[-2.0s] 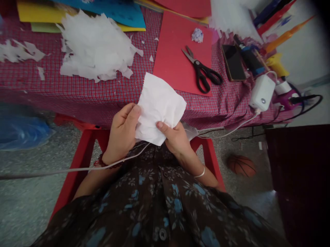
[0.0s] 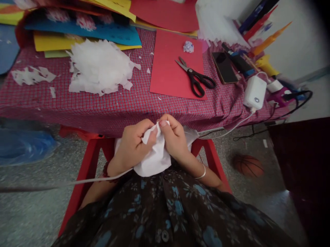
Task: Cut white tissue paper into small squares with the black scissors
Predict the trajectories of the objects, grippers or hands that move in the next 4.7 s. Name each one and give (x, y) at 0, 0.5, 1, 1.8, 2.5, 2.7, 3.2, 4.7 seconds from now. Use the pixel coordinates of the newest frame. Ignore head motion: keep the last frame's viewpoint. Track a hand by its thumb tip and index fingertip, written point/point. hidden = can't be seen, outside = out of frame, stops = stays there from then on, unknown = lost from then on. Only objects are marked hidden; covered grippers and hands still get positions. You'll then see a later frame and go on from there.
white tissue paper sheet with a blue dot: (155, 152) (163, 150) (159, 143) (157, 92) (166, 63) (165, 59) (160, 59) (160, 51)
left hand: (158, 129)/(153, 139) (168, 133)/(160, 144) (156, 118)/(148, 136) (162, 6)/(146, 60) (179, 7)/(162, 43) (163, 6)/(152, 42) unknown
right hand: (159, 119)/(159, 132) (166, 109)/(163, 128) (168, 108)/(164, 127) outside/(164, 48) outside/(170, 36) (177, 6)/(173, 47) (160, 35)/(164, 47) (164, 28)/(165, 49)

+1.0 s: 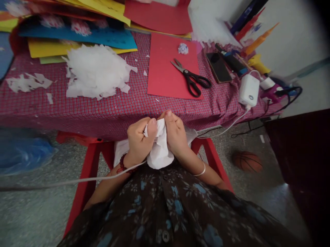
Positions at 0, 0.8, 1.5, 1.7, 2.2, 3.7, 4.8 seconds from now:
white tissue paper sheet with a blue dot: (159, 144) (156, 94) (163, 66) (161, 62) (157, 62) (156, 54) (157, 59)
left hand: (155, 120)/(149, 137) (157, 14)/(144, 65) (173, 13)/(158, 46) (157, 12)/(148, 45) unknown
right hand: (167, 109)/(164, 128) outside/(160, 52) outside/(165, 39) (170, 11)/(169, 50) (155, 39)/(159, 51) (159, 32)/(161, 52) (158, 44)/(161, 55)

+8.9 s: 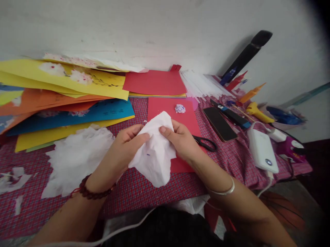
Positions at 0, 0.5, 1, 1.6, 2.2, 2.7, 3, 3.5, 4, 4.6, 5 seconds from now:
white tissue paper sheet with a blue dot: (156, 149) (153, 151) (150, 152) (154, 153) (157, 153) (151, 154) (153, 147) (155, 149) (154, 146) (157, 144) (154, 135)
left hand: (154, 135)/(151, 137) (153, 132)/(149, 143) (151, 130)/(145, 135) (156, 135)/(152, 140) (152, 136)/(149, 141) (149, 127)/(148, 134) (150, 128)/(147, 129) (155, 139)/(154, 138) (154, 138)/(154, 141) (156, 136)/(155, 140) (153, 130)/(152, 128)
right hand: (157, 129)/(157, 129) (151, 141)/(153, 138) (149, 145)/(152, 139) (154, 132)/(158, 132) (155, 128)/(160, 132) (154, 138)/(156, 141) (153, 143)/(155, 138) (151, 141)/(158, 138) (150, 141)/(155, 139) (157, 126)/(161, 129) (156, 131)/(154, 125)

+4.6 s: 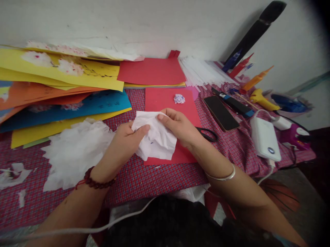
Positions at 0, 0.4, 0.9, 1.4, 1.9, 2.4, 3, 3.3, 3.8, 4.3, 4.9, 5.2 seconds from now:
white tissue paper sheet with a blue dot: (155, 136) (151, 127) (149, 133) (155, 130) (152, 130) (153, 134) (147, 135) (149, 134) (148, 141) (147, 140) (150, 141) (149, 142)
left hand: (153, 128)/(152, 132) (149, 121)/(148, 120) (149, 121)/(138, 118) (151, 129)/(148, 133) (155, 126)/(151, 127) (155, 132)/(152, 133) (147, 123)/(143, 114) (146, 124)/(146, 130) (150, 127)/(148, 130) (148, 123)/(145, 129) (150, 127)/(148, 130) (148, 128)/(147, 129)
right hand: (153, 117)/(159, 120) (152, 122)/(151, 116) (147, 130)/(149, 123) (148, 127)/(150, 124) (151, 120)/(153, 122) (149, 126)/(152, 126) (152, 122)/(153, 121) (151, 121)/(153, 123) (148, 121)/(157, 124) (149, 120)/(155, 121) (145, 126)/(152, 125) (145, 126)/(152, 127)

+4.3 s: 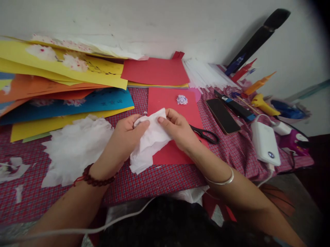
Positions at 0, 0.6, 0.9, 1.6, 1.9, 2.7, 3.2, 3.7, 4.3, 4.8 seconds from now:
white tissue paper sheet with a blue dot: (150, 139) (153, 140) (152, 141) (150, 143) (152, 145) (153, 150) (152, 151) (151, 146) (152, 149) (158, 152)
left hand: (151, 122)/(148, 128) (153, 126)/(151, 129) (151, 127)/(150, 128) (150, 124)/(149, 129) (153, 125)/(154, 130) (153, 127)/(153, 130) (149, 128)/(150, 133) (149, 121)/(145, 124) (151, 127)/(149, 133) (153, 131)/(147, 138)
right hand: (153, 119)/(158, 121) (149, 124)/(156, 124) (148, 125)/(155, 126) (149, 131)/(155, 129) (150, 130)/(162, 131) (154, 129)/(160, 130) (153, 134)/(159, 134) (154, 127)/(160, 128) (151, 127)/(159, 129) (151, 127)/(161, 129)

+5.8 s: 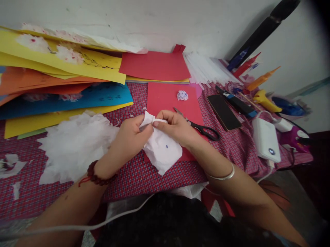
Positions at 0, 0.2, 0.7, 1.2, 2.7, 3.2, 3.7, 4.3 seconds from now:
white tissue paper sheet with a blue dot: (161, 144) (161, 143) (159, 140) (164, 141) (171, 118) (162, 142) (168, 128) (175, 115)
left hand: (153, 127)/(150, 133) (150, 123)/(148, 130) (150, 121)/(149, 124) (156, 122)/(155, 130) (158, 75)/(153, 101) (163, 134)/(146, 125) (170, 129)/(158, 144) (185, 96)/(172, 109)
right hand: (148, 125)/(158, 126) (150, 125)/(158, 127) (151, 121)/(160, 123) (154, 117)/(160, 123) (195, 80)/(181, 101) (170, 98)/(170, 110) (187, 78)/(170, 105) (191, 83)/(180, 107)

